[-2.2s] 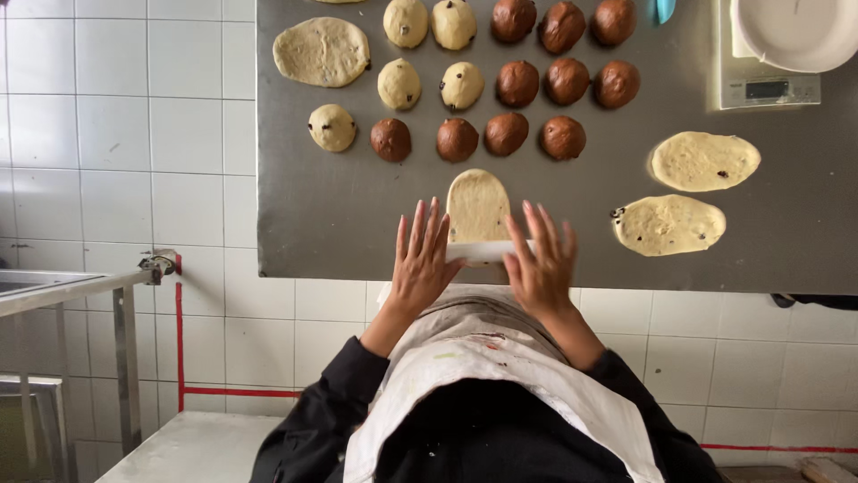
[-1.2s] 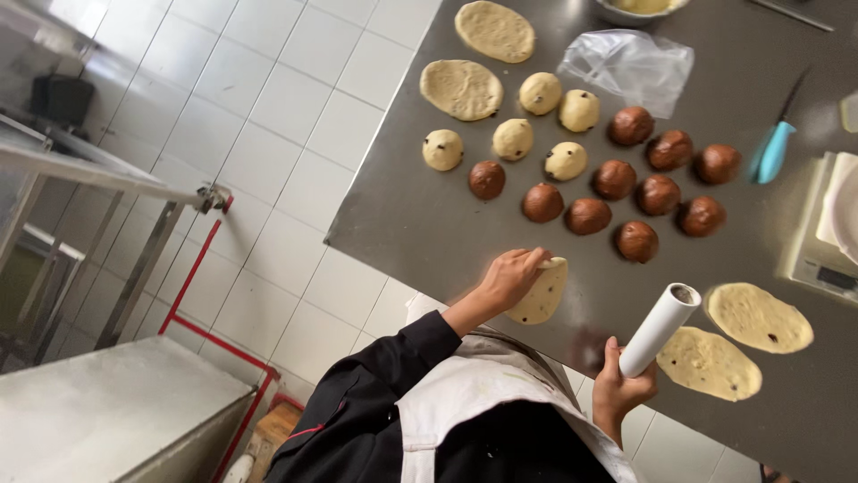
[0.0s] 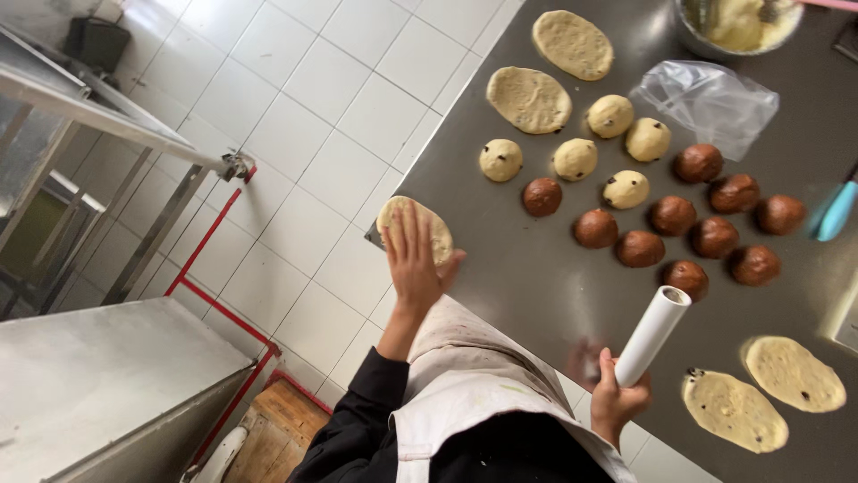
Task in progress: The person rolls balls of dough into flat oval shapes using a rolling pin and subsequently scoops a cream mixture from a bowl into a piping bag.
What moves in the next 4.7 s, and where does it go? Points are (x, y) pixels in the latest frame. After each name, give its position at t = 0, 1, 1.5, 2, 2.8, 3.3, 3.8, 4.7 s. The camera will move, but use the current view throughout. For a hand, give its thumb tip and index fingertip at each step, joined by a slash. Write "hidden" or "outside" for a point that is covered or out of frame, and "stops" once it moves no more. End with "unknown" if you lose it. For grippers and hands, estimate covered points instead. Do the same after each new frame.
white rolling pin: (650, 339) (661, 358) (602, 345) (608, 279) (612, 253) (571, 317) (601, 267) (597, 278)
pale chocolate chip dough piece: (414, 233) (399, 220) stops
pale chocolate chip dough piece: (500, 160) (570, 299) (601, 314) (602, 289) (600, 289) (593, 290) (591, 294) (602, 284)
left hand: (462, 253)/(421, 216) (550, 317)/(577, 291) (573, 318)/(575, 268) (618, 231)/(636, 187) (619, 187)/(637, 148) (541, 321)/(550, 280) (609, 205)/(630, 171) (594, 255)/(607, 209)
right hand: (606, 351)/(613, 362) (620, 365)/(625, 375) (598, 363)/(625, 371) (661, 258)/(692, 236) (675, 218)/(708, 193) (582, 346)/(594, 315) (658, 234)/(687, 207) (622, 277)/(645, 246)

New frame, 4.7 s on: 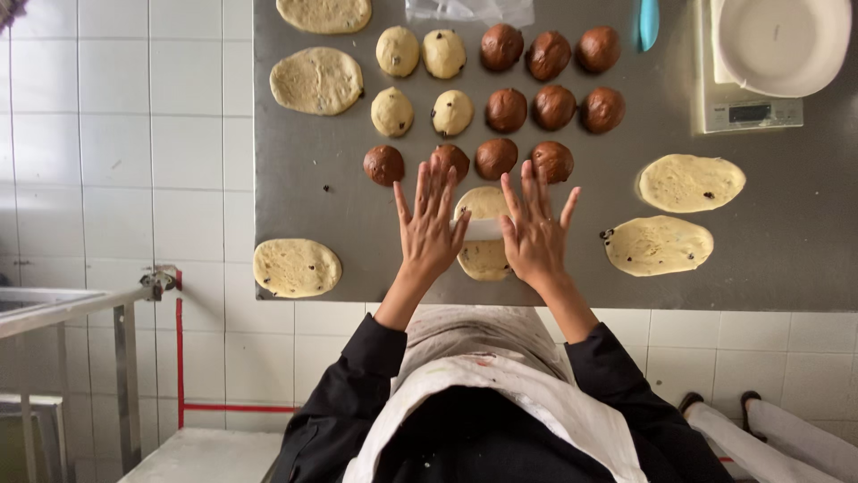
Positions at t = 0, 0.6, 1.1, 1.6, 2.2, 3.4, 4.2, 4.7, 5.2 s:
white rolling pin: (483, 229) (489, 272) (508, 306) (619, 264) (612, 260) (595, 246) (596, 247) (591, 249) (599, 259)
pale chocolate chip dough piece: (484, 236) (492, 237) (487, 246) (485, 255) (484, 273) (295, 229) (310, 226) (304, 215) (304, 215)
pale chocolate chip dough piece: (391, 111) (391, 111) (391, 111) (391, 111) (391, 111) (391, 111) (391, 111) (391, 111) (389, 129)
left hand: (469, 210)/(450, 165) (480, 265)/(463, 221) (459, 275)/(453, 255) (479, 219)/(465, 204) (487, 247)/(480, 234) (338, 215)/(333, 220) (257, 220)/(234, 228) (247, 219)/(220, 212) (401, 140)/(394, 109)
right hand: (503, 215)/(506, 175) (509, 249)/(512, 212) (534, 312)/(545, 303) (591, 294)/(608, 296) (586, 293)/(606, 287) (567, 283)/(584, 276) (569, 284)/(583, 276) (569, 283)/(583, 280) (579, 293)/(595, 288)

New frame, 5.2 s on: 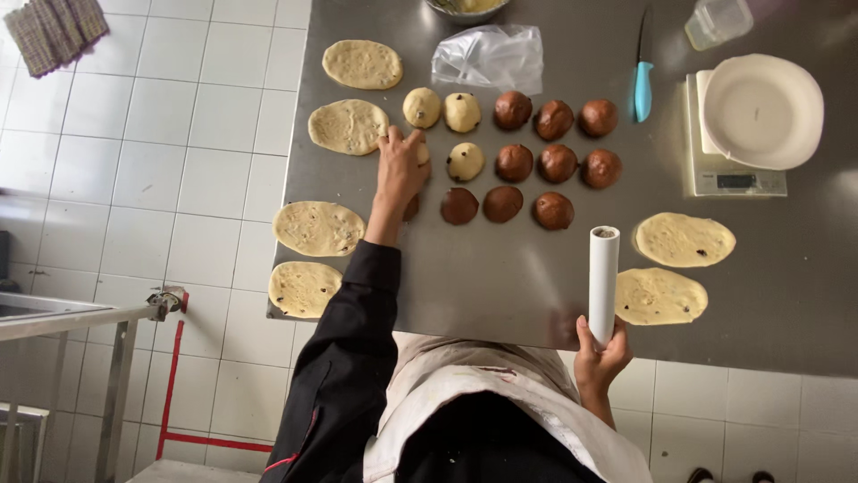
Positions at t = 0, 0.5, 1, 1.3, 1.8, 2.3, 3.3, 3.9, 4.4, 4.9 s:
white rolling pin: (602, 286) (582, 290) (495, 265) (489, 242) (480, 238) (489, 254) (482, 284) (480, 258) (500, 335) (571, 312)
pale chocolate chip dough piece: (417, 154) (486, 280) (486, 263) (485, 253) (483, 256) (483, 246) (485, 270) (482, 262) (479, 270) (481, 273)
left hand: (426, 166)/(423, 137) (489, 309)/(487, 262) (474, 236)/(466, 198) (465, 195)/(452, 161) (455, 190)/(441, 157) (469, 247)/(445, 209) (476, 290)/(464, 249) (463, 246)/(441, 210) (472, 320)/(478, 315) (474, 242)/(461, 230)
right hand: (582, 318)/(598, 314) (568, 317)/(583, 318) (520, 247)/(533, 218) (513, 203)/(523, 168) (505, 195)/(511, 163) (511, 240)/(513, 203) (504, 281)/(504, 247) (498, 235)/(501, 200) (514, 322)/(521, 316) (550, 321)/(563, 324)

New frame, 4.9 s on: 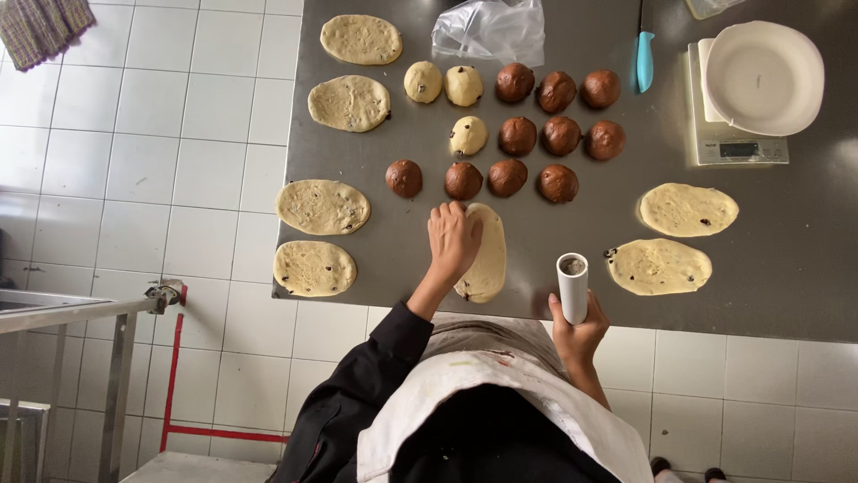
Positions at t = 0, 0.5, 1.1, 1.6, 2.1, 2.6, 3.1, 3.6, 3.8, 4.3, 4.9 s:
white rolling pin: (574, 290) (563, 292) (561, 280) (556, 268) (563, 255) (566, 256) (602, 274) (597, 285) (618, 305) (676, 324) (513, 281)
pale chocolate chip dough piece: (483, 254) (481, 262) (471, 296) (281, 141) (315, 171) (343, 142) stops
pale chocolate chip dough piece: (422, 82) (422, 82) (422, 82) (422, 82) (422, 82) (422, 101) (486, 265) (488, 282) (488, 282) (488, 282) (498, 272)
brown chocolate dough ball: (404, 178) (404, 178) (404, 178) (404, 178) (404, 178) (404, 178) (404, 178) (416, 174) (435, 174) (625, 178) (625, 178)
left hand: (476, 222)/(462, 211) (476, 235)/(470, 226) (463, 288)/(462, 273) (311, 138)/(303, 136) (371, 177)/(361, 168) (432, 127)/(425, 68) (480, 278)/(497, 246) (429, 187)/(419, 151) (454, 173)/(449, 156) (610, 232)/(631, 194) (499, 272)/(492, 237)
right hand: (553, 299)/(566, 302) (550, 294)/(563, 301) (543, 288)/(555, 293) (540, 278)/(554, 284) (543, 266)/(557, 269) (549, 264)/(564, 271) (575, 281)/(587, 284) (573, 294)/(587, 299) (599, 310)/(612, 318) (644, 323)/(656, 328) (509, 291)/(530, 268)

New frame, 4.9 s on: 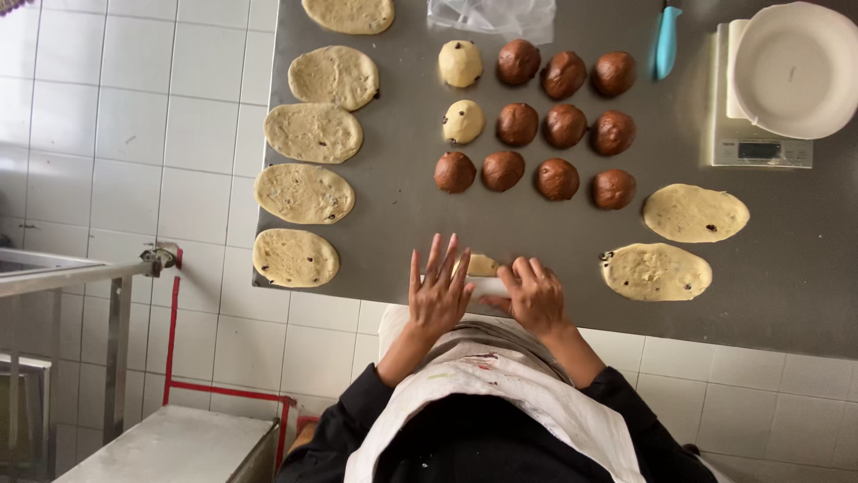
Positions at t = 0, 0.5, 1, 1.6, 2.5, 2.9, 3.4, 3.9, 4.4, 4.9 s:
white rolling pin: (487, 287) (485, 230) (485, 204) (476, 268) (471, 255) (471, 283) (465, 240) (534, 266) (640, 270) (630, 263)
pale chocolate chip dough piece: (477, 270) (484, 240) (485, 244) (480, 245) (468, 247) (472, 255) (470, 253) (473, 255) (480, 251) (473, 287)
left hand: (471, 278)/(465, 243) (469, 213)/(453, 168) (462, 168)/(451, 123) (460, 224)/(438, 180) (451, 230)/(434, 190) (459, 293)/(441, 257) (449, 227)/(423, 190) (461, 248)/(441, 221) (479, 222)/(468, 203) (471, 283)/(478, 263)
right hand: (482, 295)/(507, 270) (507, 202)/(516, 162) (510, 152)/(520, 110) (497, 206)/(497, 169) (487, 215)/(495, 168) (487, 290)/(482, 254) (478, 221)/(482, 178) (532, 286)/(544, 280) (591, 288)/(607, 289) (582, 285)/(599, 282)

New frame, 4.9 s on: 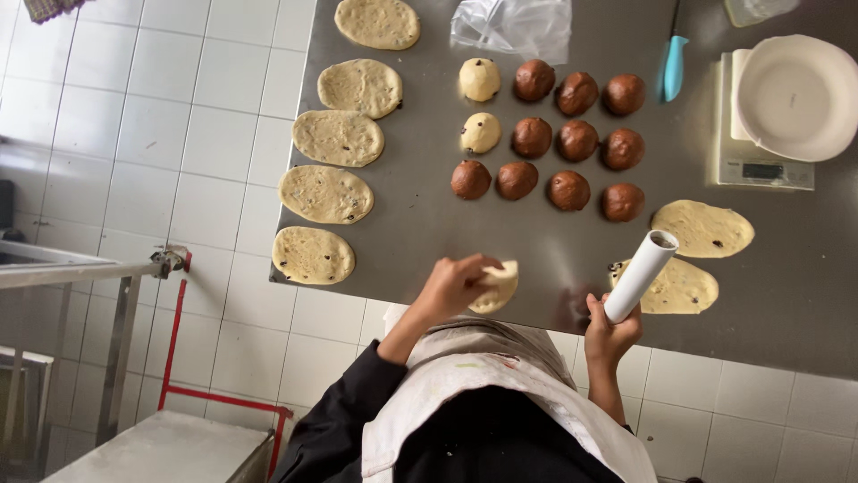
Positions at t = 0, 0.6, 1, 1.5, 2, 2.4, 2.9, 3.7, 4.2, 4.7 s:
white rolling pin: (639, 278) (615, 261) (616, 267) (617, 270) (639, 279) (617, 270) (541, 298) (553, 306) (548, 239) (544, 276)
pale chocolate chip dough piece: (493, 286) (359, 283) (386, 261) (419, 272) stops
pale chocolate chip dough piece: (479, 79) (479, 79) (479, 79) (479, 79) (485, 94) (539, 288) (530, 278) (549, 271) (551, 267) (548, 263)
left hand: (489, 284)/(498, 265) (389, 312)/(386, 291) (459, 284)/(429, 254) (443, 159)/(420, 123) (495, 110)/(484, 78) (544, 303)/(549, 267) (517, 280)/(513, 244) (523, 318)/(509, 284) (522, 209)/(511, 169) (526, 242)/(505, 199)
right hand: (592, 297)/(609, 296) (573, 288)/(585, 287) (573, 294)/(585, 293) (574, 295)/(589, 294) (592, 300)/(605, 300) (584, 296)/(601, 292) (535, 306)/(559, 280) (572, 319)/(565, 285) (569, 204)/(583, 163) (562, 234)/(571, 193)

